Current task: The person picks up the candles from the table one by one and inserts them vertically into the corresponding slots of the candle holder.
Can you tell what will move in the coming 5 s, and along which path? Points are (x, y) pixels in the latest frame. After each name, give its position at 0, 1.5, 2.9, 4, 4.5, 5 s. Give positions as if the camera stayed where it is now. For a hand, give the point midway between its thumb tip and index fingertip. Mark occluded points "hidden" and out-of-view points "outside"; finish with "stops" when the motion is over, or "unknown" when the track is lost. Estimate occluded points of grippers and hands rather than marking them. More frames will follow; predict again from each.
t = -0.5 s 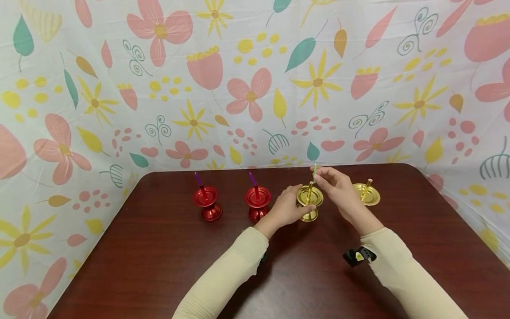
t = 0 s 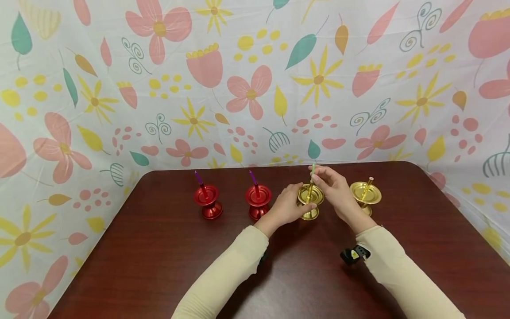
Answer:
left hand: (317, 194) (319, 193) (364, 195) (373, 191) stops
right hand: (320, 175) (337, 181) (396, 191) (397, 209) (392, 229) (393, 235)

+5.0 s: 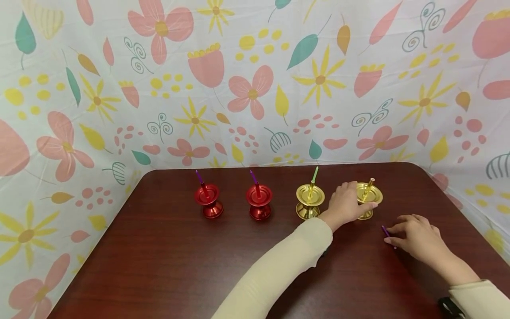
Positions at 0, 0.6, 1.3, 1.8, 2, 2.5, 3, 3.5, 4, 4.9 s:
purple candle: (389, 237) (384, 234) (387, 233) (394, 191) (394, 183) (379, 171) stops
right hand: (395, 236) (396, 236) (400, 234) (403, 198) (400, 186) (389, 172) (385, 172) (381, 172) (380, 171) (384, 175)

